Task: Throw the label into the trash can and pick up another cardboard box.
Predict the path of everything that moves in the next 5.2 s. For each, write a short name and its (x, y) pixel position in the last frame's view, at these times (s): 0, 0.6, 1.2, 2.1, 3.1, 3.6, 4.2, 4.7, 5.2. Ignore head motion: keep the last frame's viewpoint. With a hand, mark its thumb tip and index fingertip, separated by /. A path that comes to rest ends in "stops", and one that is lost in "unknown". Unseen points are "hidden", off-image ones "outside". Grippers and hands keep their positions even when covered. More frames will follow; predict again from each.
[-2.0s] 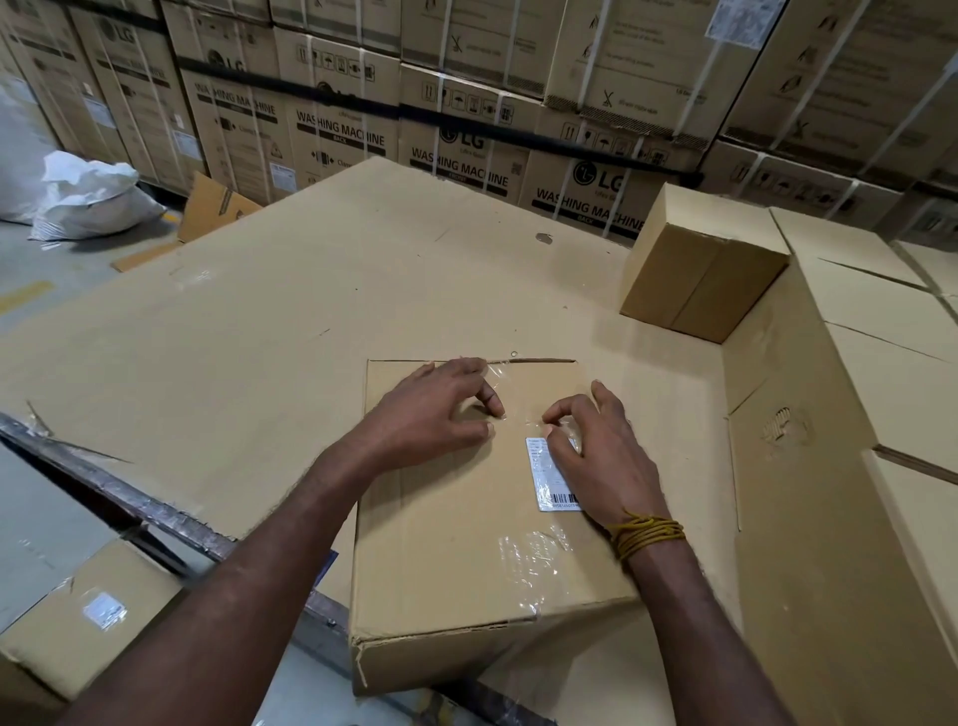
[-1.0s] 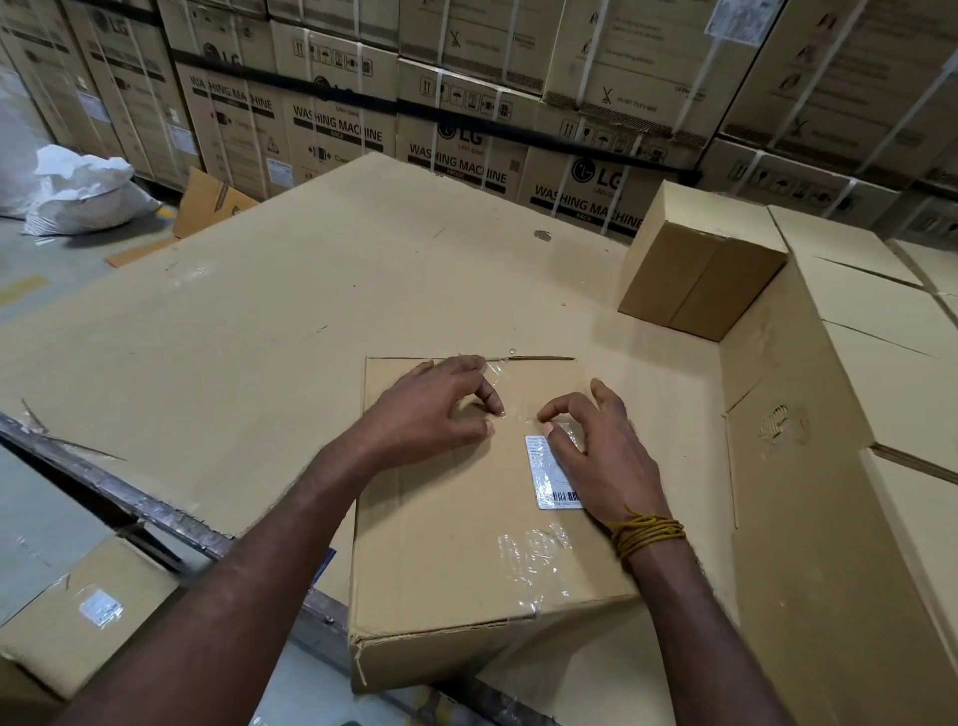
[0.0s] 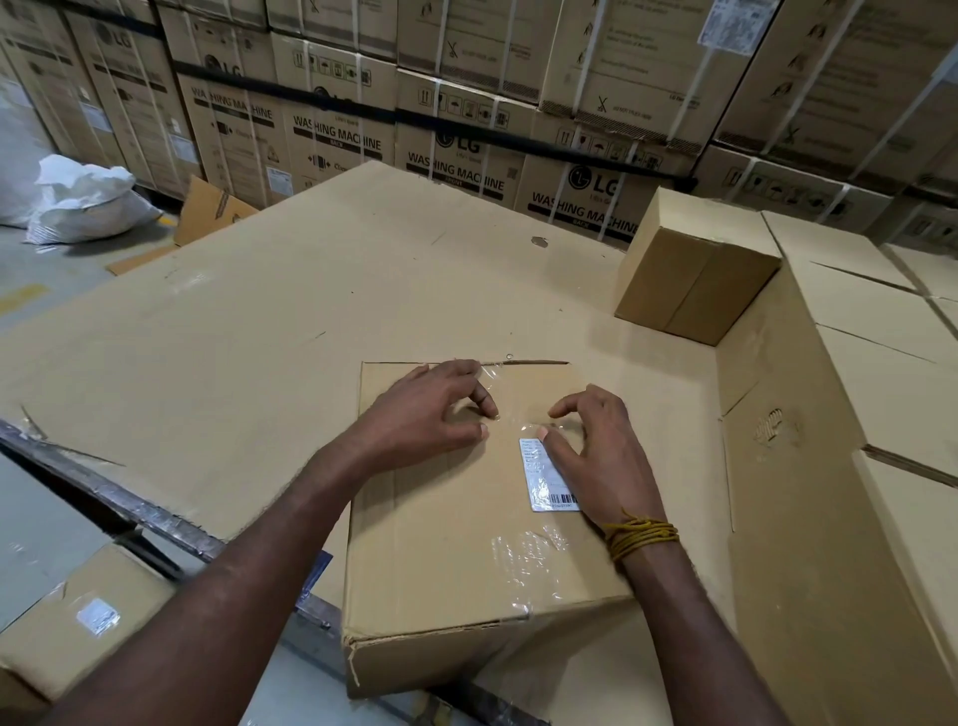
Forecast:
taped cardboard box: (482, 518) (482, 518) (483, 517) (481, 519) (486, 519) (490, 522) (492, 529) stops
left hand: (484, 425)/(497, 411) (483, 425)/(496, 410) (484, 427)/(497, 411) (482, 426)/(497, 411) (484, 426)/(497, 412) (480, 427)/(497, 413) (484, 429)/(498, 417) (524, 411)/(526, 429) (544, 443)/(533, 451)
right hand: (547, 426)/(550, 413) (560, 433)/(551, 415) (545, 433)/(540, 415) (562, 432)/(548, 415) (554, 423)/(557, 403) (568, 437)/(597, 369) (568, 430)/(606, 362) (569, 428)/(604, 357) (559, 430)/(564, 388)

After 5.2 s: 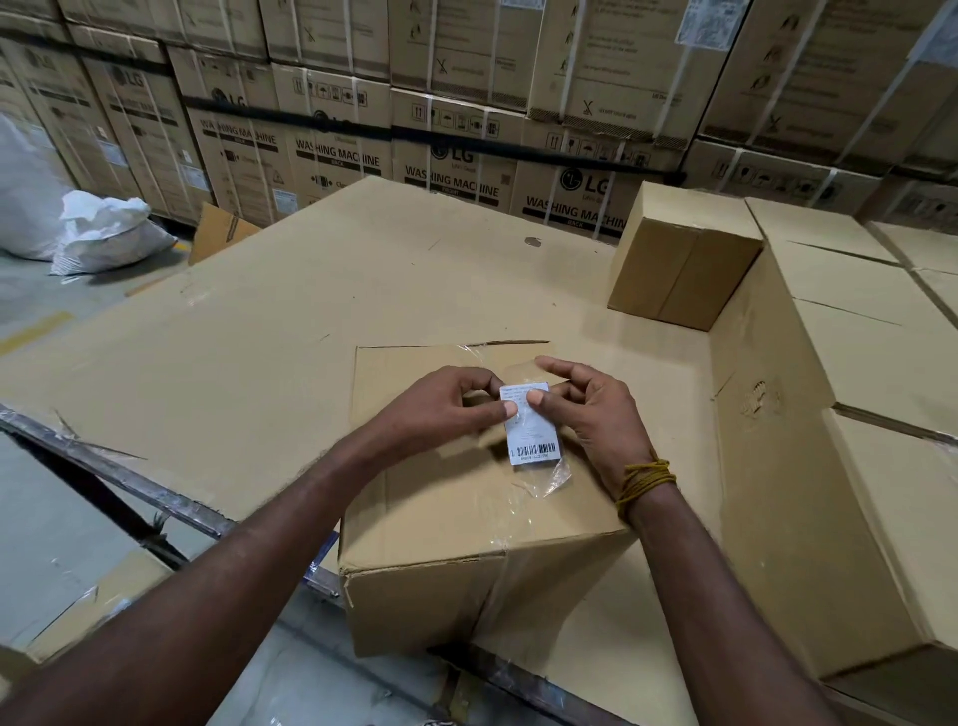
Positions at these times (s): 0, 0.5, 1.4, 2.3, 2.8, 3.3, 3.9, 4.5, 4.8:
white barcode label with clear tape: (530, 425) (531, 423) (510, 387) (452, 371) (458, 380) stops
left hand: (516, 404)/(509, 413) (515, 403)/(504, 416) (492, 369)/(488, 383) (440, 350)/(464, 348) (450, 352)/(472, 349) (457, 360)/(475, 344) (453, 363)/(477, 359) stops
right hand: (531, 393)/(537, 358) (533, 389)/(543, 350) (537, 370)/(525, 368) (480, 486)/(504, 416) (485, 465)/(508, 405) (479, 463)/(505, 405) (461, 435)/(497, 383) (461, 477)/(492, 408) (471, 458)/(497, 400)

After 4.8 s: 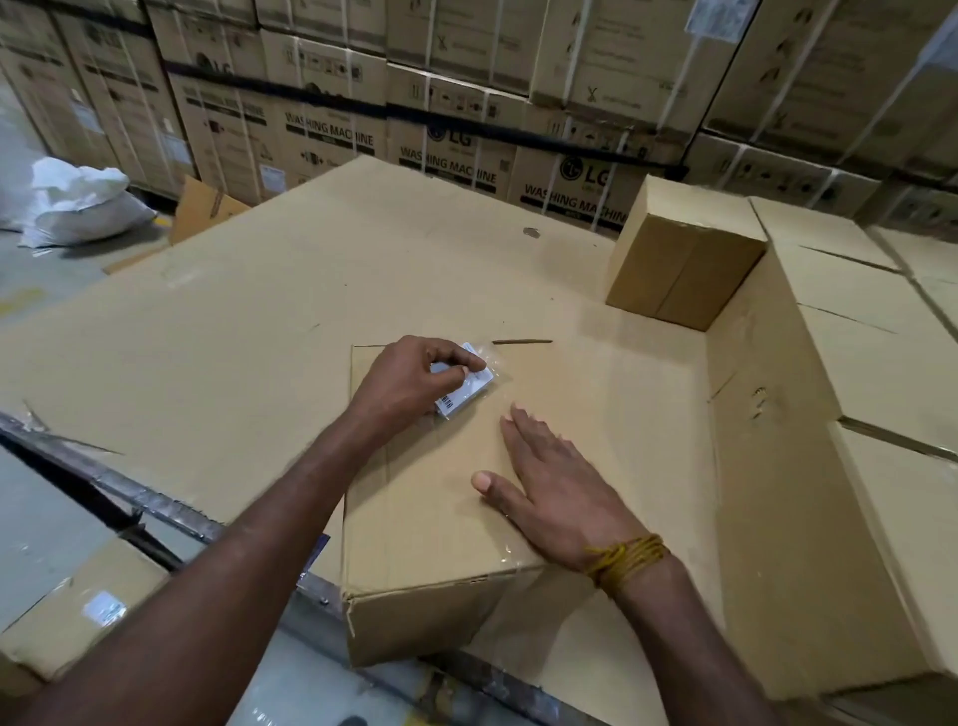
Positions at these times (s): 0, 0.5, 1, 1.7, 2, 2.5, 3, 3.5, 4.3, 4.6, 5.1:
right hand: (476, 473)/(502, 408) (480, 464)/(507, 403) (489, 453)/(518, 396) (471, 501)/(506, 424) (473, 460)/(501, 400) (483, 457)/(509, 398) (493, 461)/(518, 400) (514, 456)/(530, 397) (450, 509)/(448, 438) (505, 441)/(532, 393) (456, 489)/(469, 422)

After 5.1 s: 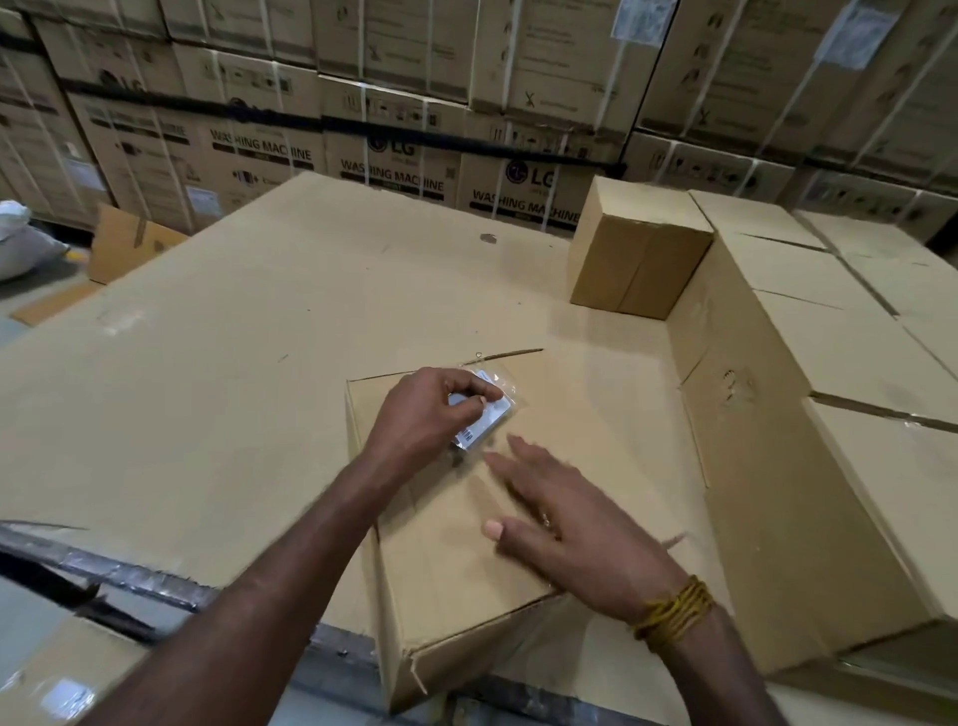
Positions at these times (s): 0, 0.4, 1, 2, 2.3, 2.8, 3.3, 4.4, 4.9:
taped cardboard box: (497, 516) (495, 523) (499, 511) (607, 349) (622, 319) (632, 302) (635, 319) stops
white barcode label with clear tape: (484, 415) (493, 417) (501, 542) (606, 291) (622, 259) (635, 247) (598, 375) outside outside
left hand: (473, 402)/(499, 397) (475, 402)/(502, 399) (475, 517)/(501, 508) (617, 287)/(630, 282) (636, 263)/(643, 250) (645, 249)/(656, 243) (624, 376)/(637, 357) outside outside
right hand: (490, 520)/(488, 447) (513, 481)/(528, 427) (568, 502)/(596, 463) (640, 333)/(666, 307) (653, 297)/(678, 276) (668, 283)/(690, 266) (655, 369)/(646, 377) outside outside

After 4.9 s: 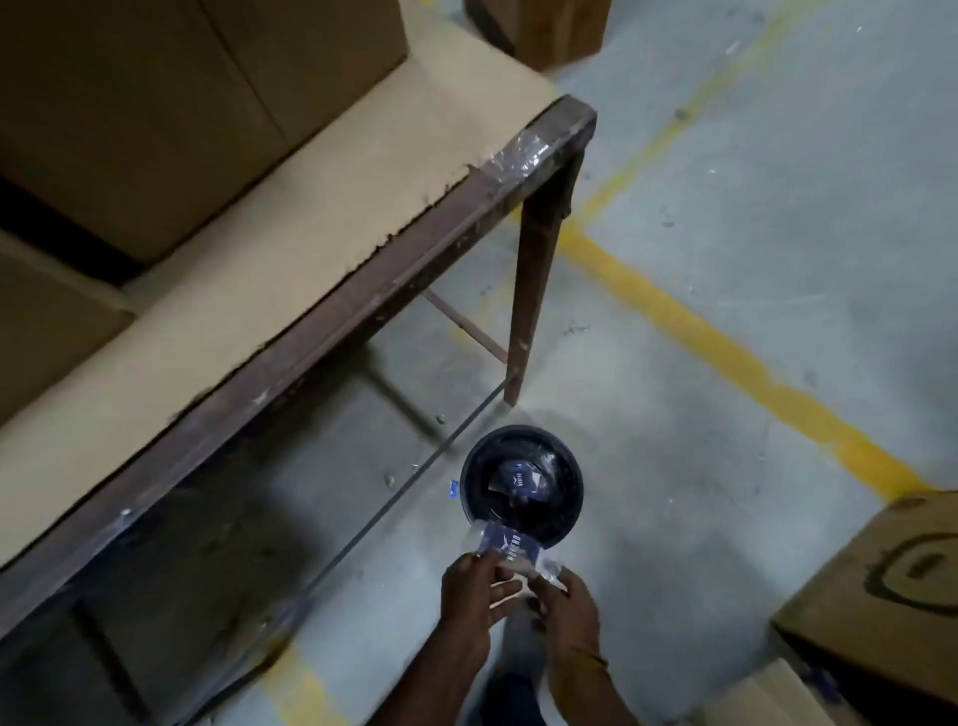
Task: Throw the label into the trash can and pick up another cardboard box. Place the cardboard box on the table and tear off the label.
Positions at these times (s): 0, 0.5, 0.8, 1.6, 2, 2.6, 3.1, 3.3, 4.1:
white barcode label with clear tape: (512, 548) (519, 477) (519, 477) hidden hidden hidden hidden hidden hidden
left hand: (502, 559)/(509, 563) (508, 529)/(510, 539) (483, 543)/(486, 543) outside unknown
right hand: (528, 576)/(540, 565) (534, 532)/(545, 533) (509, 538)/(512, 529) outside unknown

